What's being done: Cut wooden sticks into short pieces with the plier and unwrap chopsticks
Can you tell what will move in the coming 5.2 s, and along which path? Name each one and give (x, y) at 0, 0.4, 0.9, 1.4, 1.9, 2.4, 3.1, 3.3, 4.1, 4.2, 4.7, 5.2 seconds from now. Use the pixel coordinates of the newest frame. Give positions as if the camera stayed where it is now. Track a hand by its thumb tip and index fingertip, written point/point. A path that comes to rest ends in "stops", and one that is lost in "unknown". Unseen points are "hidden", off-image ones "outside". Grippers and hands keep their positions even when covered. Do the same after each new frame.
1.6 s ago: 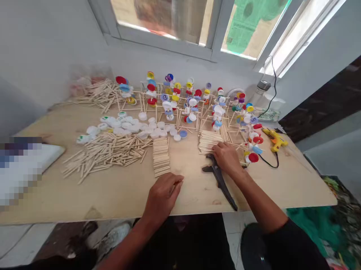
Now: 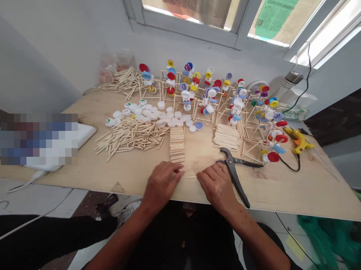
small white cap with hole: hidden hidden hidden hidden hidden hidden (109, 104) (153, 146) (192, 184) (197, 186) (198, 180) (199, 181)
wide white bottle cap: hidden hidden hidden hidden hidden hidden (103, 104) (149, 147) (162, 164) stops
short wooden stick: (192, 177) (196, 181) (194, 175) (203, 167) (202, 156) (201, 158) (200, 158) (201, 160) (205, 188) (206, 190) (206, 182) (206, 181)
short wooden stick: hidden (161, 143) (189, 175) (195, 169) (200, 158) (178, 168) stops
left hand: (180, 170)/(182, 169) (160, 147)/(159, 150) (191, 180)/(189, 183) (199, 175)/(200, 180) (198, 155)/(202, 154) (118, 113)/(110, 106) (115, 108)/(106, 100) (153, 147)/(153, 140) (192, 189)/(195, 180) (196, 190)/(199, 181) (196, 184)/(199, 176) (198, 184)/(200, 177)
right hand: (201, 175)/(199, 181) (205, 183)/(201, 186) (194, 180)/(194, 181) (202, 172)/(202, 175) (202, 159)/(200, 160) (203, 162)/(200, 163) (202, 162)/(199, 163) (202, 163)/(200, 164) (210, 191)/(208, 195) (212, 192)/(210, 197) (211, 183)/(212, 189) (213, 182)/(213, 187)

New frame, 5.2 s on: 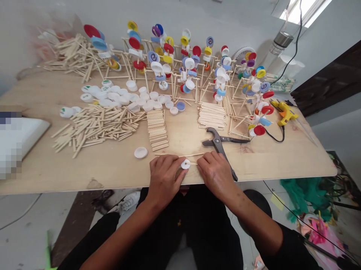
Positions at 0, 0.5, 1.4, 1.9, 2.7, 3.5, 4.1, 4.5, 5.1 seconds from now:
small white cap with hole: (186, 164) (185, 163) (183, 164) (182, 162) (180, 162) (168, 149) (167, 149) (167, 150) (166, 146)
long wooden stick: (193, 155) (193, 155) (193, 155) (193, 155) (193, 155) (193, 155) (185, 155) (197, 139) hidden
short wooden stick: (193, 164) (192, 165) (190, 163) (190, 163) (190, 163) (176, 148) (172, 147) (175, 148) (176, 147)
left hand: (184, 167)/(186, 160) (184, 168)/(186, 159) (183, 167)/(184, 160) (183, 167)/(187, 164) (180, 167)/(184, 162) (167, 152)/(171, 148) (166, 152)/(170, 149) (168, 151)/(170, 148) (170, 150)/(174, 147)
right hand: (200, 163)/(200, 169) (197, 163)/(196, 166) (196, 164)/(195, 168) (193, 165)/(194, 168) (248, 150)/(245, 148) (221, 159)/(218, 152) (193, 155)/(194, 158) (206, 141)/(206, 146) (218, 140)/(216, 141)

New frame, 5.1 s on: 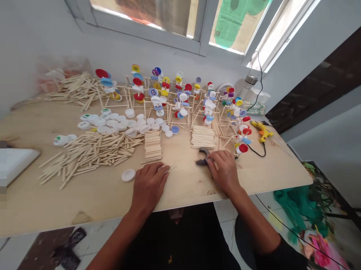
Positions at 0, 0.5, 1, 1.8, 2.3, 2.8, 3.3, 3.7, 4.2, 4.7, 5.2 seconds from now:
yellow hot glue gun: (262, 131) (262, 131) (262, 131) (266, 130) (354, 141) (327, 203) (257, 195) (257, 190) (263, 182) (265, 188) (272, 197)
small white cap with hole: (163, 168) (163, 171) (162, 170) (160, 170) (164, 169) (167, 171) (171, 170) stops
short wooden stick: (172, 168) (173, 171) (173, 171) (170, 171) (174, 169) (176, 174) (179, 177) (182, 180) stops
left hand: (166, 172)/(170, 169) (166, 177)/(170, 174) (163, 178)/(169, 173) (157, 180)/(166, 174) (167, 176)/(170, 173) (168, 178)/(173, 175) (207, 195)/(213, 179) (228, 200)/(237, 196) (246, 206)/(243, 198) (249, 216)/(248, 204) (211, 207)/(214, 198)
right hand: (210, 159)/(209, 159) (272, 150)/(271, 147) (272, 140)/(273, 134) (263, 135)/(265, 136) (324, 144)/(320, 144) (281, 201)/(280, 193) (236, 200)/(233, 205) (236, 196)/(236, 204) (244, 186)/(237, 187) (247, 196)/(238, 190) (252, 200)/(246, 191)

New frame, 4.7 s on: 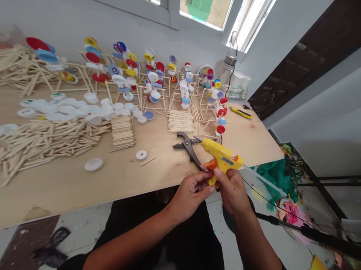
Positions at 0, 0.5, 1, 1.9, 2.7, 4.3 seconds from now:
black metal pliers: (189, 147) (189, 147) (189, 147) (189, 145) (202, 150) (208, 142)
yellow hot glue gun: (222, 157) (233, 167) (226, 164) (224, 162) (238, 164) (197, 159)
small white cap with hole: (141, 155) (141, 155) (147, 157) (165, 148) stops
short wooden stick: (148, 162) (148, 162) (151, 159) (165, 154) stops
left hand: (218, 189)/(219, 180) (182, 186)/(186, 178) (146, 161)/(149, 152) (196, 158)/(198, 157) (213, 166)/(213, 167) (137, 217)/(147, 210)
right hand: (214, 170)/(207, 166) (222, 174)/(217, 168) (224, 169)/(222, 162) (222, 167)/(219, 161) (232, 168)/(231, 163) (205, 160)/(199, 154)

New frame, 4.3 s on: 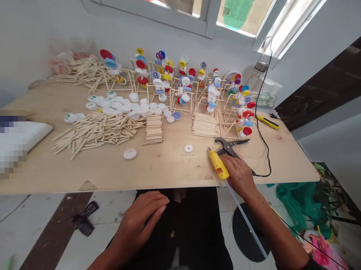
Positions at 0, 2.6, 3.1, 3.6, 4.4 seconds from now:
smartphone: (11, 123) hidden hidden (171, 195) (262, 180)
right hand: (226, 166)/(220, 160) (238, 177)/(234, 164) (242, 183)/(238, 169) (231, 213)/(229, 189) (271, 187)/(264, 173)

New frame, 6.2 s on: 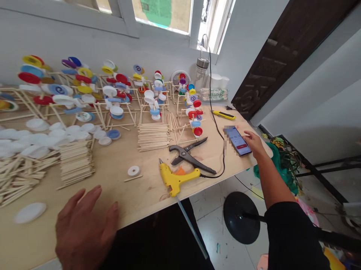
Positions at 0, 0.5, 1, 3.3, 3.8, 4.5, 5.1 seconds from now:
right hand: (243, 137)/(242, 133) (238, 153)/(248, 139) (237, 148)/(245, 135) unknown

